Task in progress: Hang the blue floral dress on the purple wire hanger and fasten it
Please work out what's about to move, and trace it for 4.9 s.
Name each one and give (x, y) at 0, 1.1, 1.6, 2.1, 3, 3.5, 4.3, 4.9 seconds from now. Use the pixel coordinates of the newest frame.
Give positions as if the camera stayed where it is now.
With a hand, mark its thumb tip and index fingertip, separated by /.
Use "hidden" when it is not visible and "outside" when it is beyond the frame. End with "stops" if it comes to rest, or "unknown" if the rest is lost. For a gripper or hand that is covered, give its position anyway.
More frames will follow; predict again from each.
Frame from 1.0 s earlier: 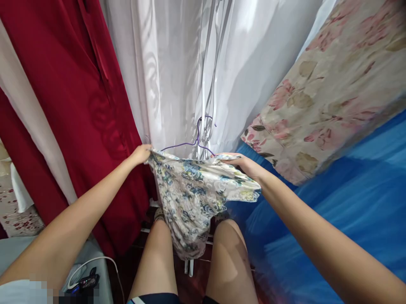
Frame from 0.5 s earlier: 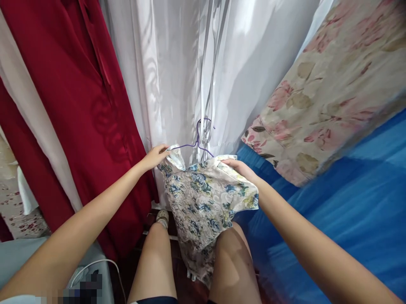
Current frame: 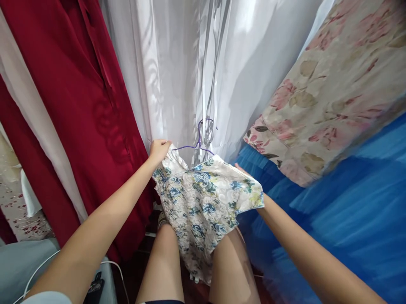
blue floral dress: (202, 205) (201, 218) (145, 263) (208, 213) (197, 214) (200, 216) (206, 217) (215, 226)
purple wire hanger: (199, 147) (181, 142) (160, 178) (226, 137) (212, 149) stops
left hand: (173, 142)/(167, 151) (187, 141)/(185, 145) (201, 159)/(206, 157) (162, 175)/(178, 173) (171, 242)/(166, 231) (163, 246)/(150, 234) (195, 276)/(206, 273) (203, 180)/(207, 164)

